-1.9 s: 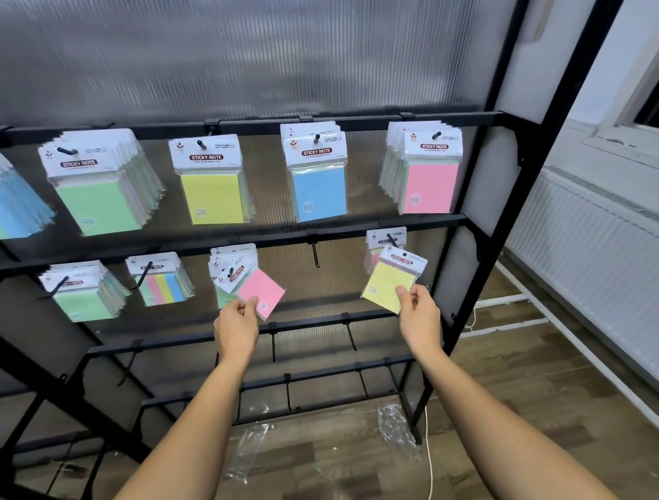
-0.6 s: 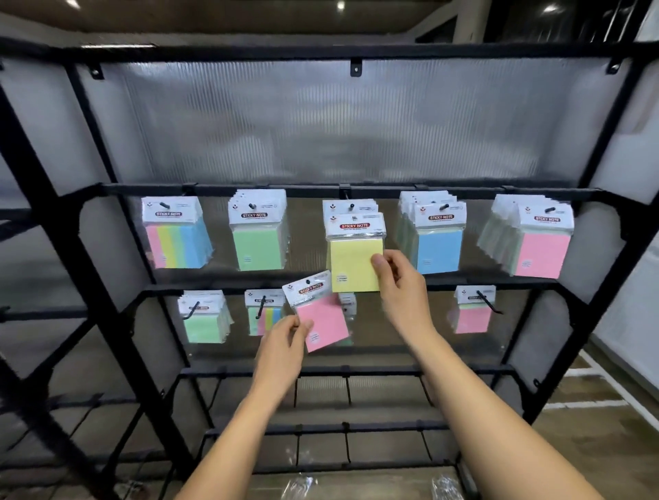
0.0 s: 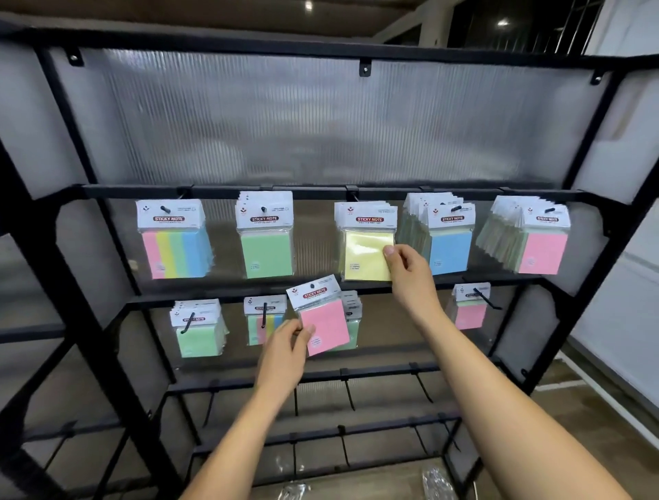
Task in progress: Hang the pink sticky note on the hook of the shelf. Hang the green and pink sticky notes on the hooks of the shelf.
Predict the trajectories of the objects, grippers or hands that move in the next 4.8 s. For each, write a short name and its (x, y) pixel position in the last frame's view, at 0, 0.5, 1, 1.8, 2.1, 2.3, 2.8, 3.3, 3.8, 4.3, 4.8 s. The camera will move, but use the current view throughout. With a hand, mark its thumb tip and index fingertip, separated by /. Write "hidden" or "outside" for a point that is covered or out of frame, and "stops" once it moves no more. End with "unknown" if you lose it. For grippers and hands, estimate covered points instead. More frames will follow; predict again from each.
pink sticky note pack: (321, 315) (317, 316) (346, 332) (559, 284) (580, 246) (576, 238) (578, 238) (555, 242) stops
left hand: (312, 325)/(313, 339) (309, 323)/(310, 333) (336, 341)/(336, 356) (500, 300)/(491, 303) (508, 297)/(500, 301) (505, 299)/(500, 303) (504, 296)/(499, 299) (489, 309)/(486, 313) (447, 344)/(443, 349) (375, 342)/(344, 343) (358, 331)/(332, 341)
right hand: (388, 246)/(382, 260) (387, 241)/(380, 256) (394, 305)/(390, 317) (563, 284)/(552, 297) (587, 246)/(572, 260) (578, 236)/(570, 253) (577, 235)/(589, 260) (557, 260)/(550, 270) (507, 330)/(508, 339) (470, 324)/(479, 327) (460, 311)/(482, 315)

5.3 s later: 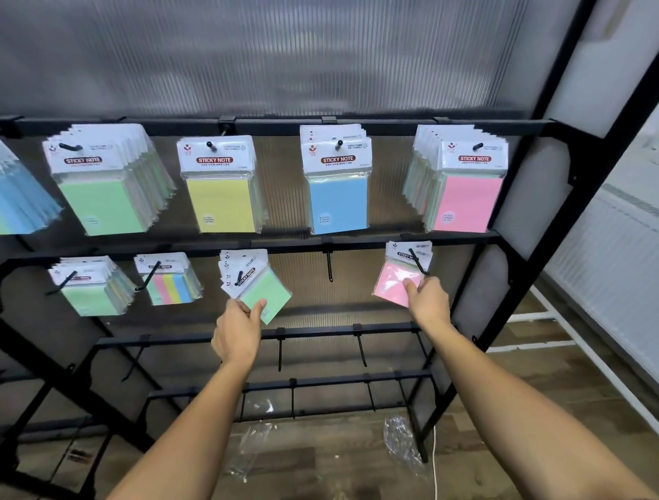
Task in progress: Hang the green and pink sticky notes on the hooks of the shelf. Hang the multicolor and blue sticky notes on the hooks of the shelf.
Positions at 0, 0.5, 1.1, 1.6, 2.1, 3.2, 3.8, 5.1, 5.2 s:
green sticky note pack: (259, 290) (261, 309) (353, 311) (393, 256) (394, 247) (372, 276) (180, 295) (83, 195) (93, 194)
pink sticky note pack: (401, 278) (413, 294) (436, 302) (484, 213) (478, 185) (464, 190) stops
left hand: (261, 299)/(247, 316) (256, 315)/(256, 342) (344, 322)/(339, 344) (382, 266)/(379, 286) (382, 255)/(380, 270) (359, 285)/(356, 305) (156, 308)/(159, 325) (77, 278)/(84, 291) (79, 282)/(84, 295)
right hand: (408, 281)/(418, 292) (421, 297)/(430, 316) (450, 307)/(455, 327) (510, 216)/(499, 238) (509, 181)/(506, 215) (426, 268)/(417, 290) (195, 294)/(204, 311) (85, 188)/(109, 225) (96, 195)/(114, 230)

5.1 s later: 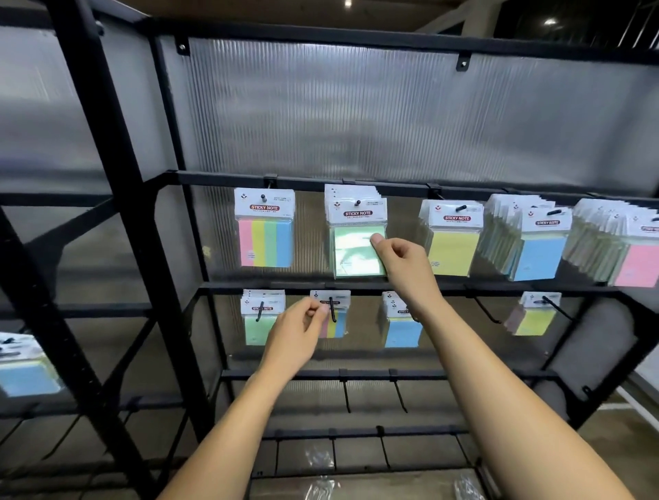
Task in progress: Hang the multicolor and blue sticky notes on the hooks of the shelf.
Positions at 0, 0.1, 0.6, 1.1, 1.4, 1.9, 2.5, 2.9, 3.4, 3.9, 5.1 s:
multicolor striped sticky note pack: (332, 314) (332, 314) (332, 314) (332, 314) (329, 312) (331, 330) (349, 365) (385, 360) (462, 338) (502, 295) (457, 312)
blue sticky note pack: (402, 325) (402, 325) (402, 325) (402, 325) (404, 322) (408, 336) (416, 375) (449, 366) (525, 324) (564, 245) (535, 247)
left hand: (325, 307)/(326, 318) (324, 310)/(325, 322) (320, 341)/(318, 347) (328, 327)/(302, 318) (335, 319)/(310, 325) (324, 331)/(314, 346) (337, 369)/(323, 391) (370, 363)/(363, 385) (450, 341)/(445, 364) (497, 299)/(501, 312) (455, 317)/(455, 333)
right hand: (374, 234)/(391, 264) (374, 240)/(381, 268) (381, 344)/(383, 364) (398, 333)/(422, 337) (394, 326)/(417, 334) (412, 340)/(418, 357) (426, 381)/(434, 405) (464, 372)/(472, 401) (548, 328)/(564, 359) (593, 245)/(613, 275) (502, 307)/(494, 328)

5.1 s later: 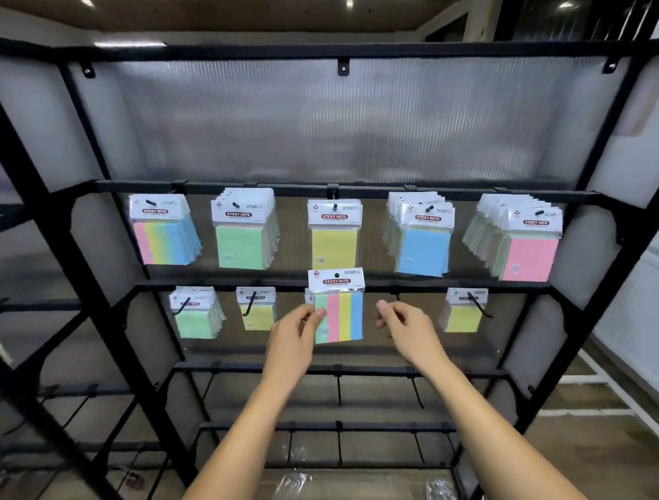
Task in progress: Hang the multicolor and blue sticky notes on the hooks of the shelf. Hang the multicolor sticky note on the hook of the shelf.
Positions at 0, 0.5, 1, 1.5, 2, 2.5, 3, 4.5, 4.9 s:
multicolor striped sticky note pack: (337, 306) (224, 296) (146, 246) (144, 233) (158, 233) stops
green sticky note pack: (193, 315) (193, 315) (193, 315) (193, 315) (193, 315) (193, 315) (193, 315) (176, 340) (192, 351)
yellow sticky note pack: (257, 309) (257, 309) (257, 309) (257, 309) (257, 309) (257, 309) (257, 309) (245, 342) (254, 348)
left hand: (321, 310)/(322, 326) (205, 300)/(204, 320) (126, 289)/(134, 306) (133, 291)/(138, 301) (137, 301)/(140, 310) (155, 331)/(156, 336) (180, 324)/(167, 322) (170, 351)/(165, 367) (184, 360)/(176, 380)
right hand: (379, 302)/(375, 322) (237, 296)/(248, 316) (161, 244)/(177, 268) (157, 228)/(173, 253) (172, 244)/(185, 266) (214, 324)/(219, 336) (244, 319)/(268, 322) (253, 343)/(257, 365) (262, 347)/(270, 374)

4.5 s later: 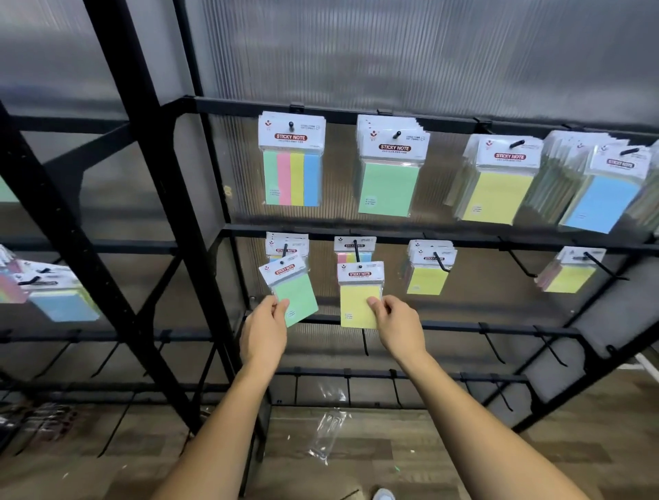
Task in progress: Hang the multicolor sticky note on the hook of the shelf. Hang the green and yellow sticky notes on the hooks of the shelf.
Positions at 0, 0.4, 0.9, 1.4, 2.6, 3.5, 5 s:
green sticky note pack: (290, 291) (327, 302) (422, 272) (448, 239) (418, 258) (394, 172) (390, 173)
yellow sticky note pack: (360, 295) (388, 304) (508, 249) (528, 186) (504, 180) stops
left hand: (281, 301)/(279, 317) (314, 312)/(313, 333) (405, 280)/(408, 301) (433, 246)/(438, 268) (402, 267)/(408, 283) (354, 237)/(352, 246) (346, 282)/(337, 278)
right hand: (372, 297)/(378, 319) (399, 301)/(410, 330) (530, 252)/(520, 278) (559, 181)/(550, 217) (444, 263)/(440, 287) (418, 175)/(427, 209) (423, 287)/(428, 301)

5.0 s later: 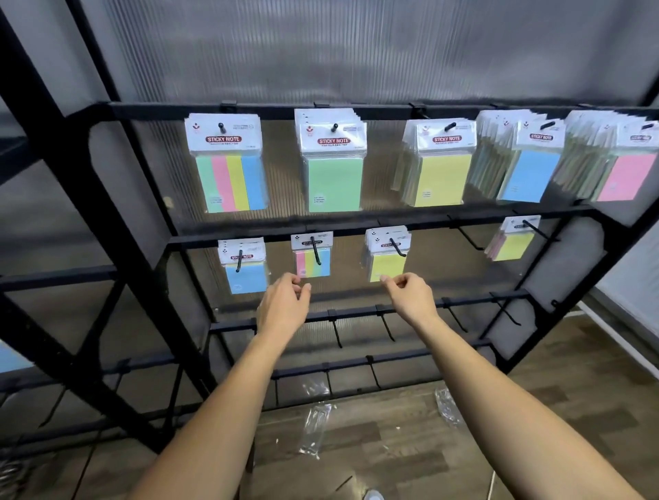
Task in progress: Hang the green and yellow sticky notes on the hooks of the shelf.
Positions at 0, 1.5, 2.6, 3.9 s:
yellow sticky note pack: (388, 258) (394, 277) (439, 231) (442, 165)
multicolor striped sticky note pack: (312, 256) (315, 285) (379, 259) (373, 241)
left hand: (307, 281)/(299, 279) (307, 284)/(299, 304) (359, 257)/(356, 284) (351, 241)/(350, 265)
right hand: (383, 275)/(390, 287) (404, 281)/(405, 297) (465, 231)/(456, 254) (417, 236)/(411, 255)

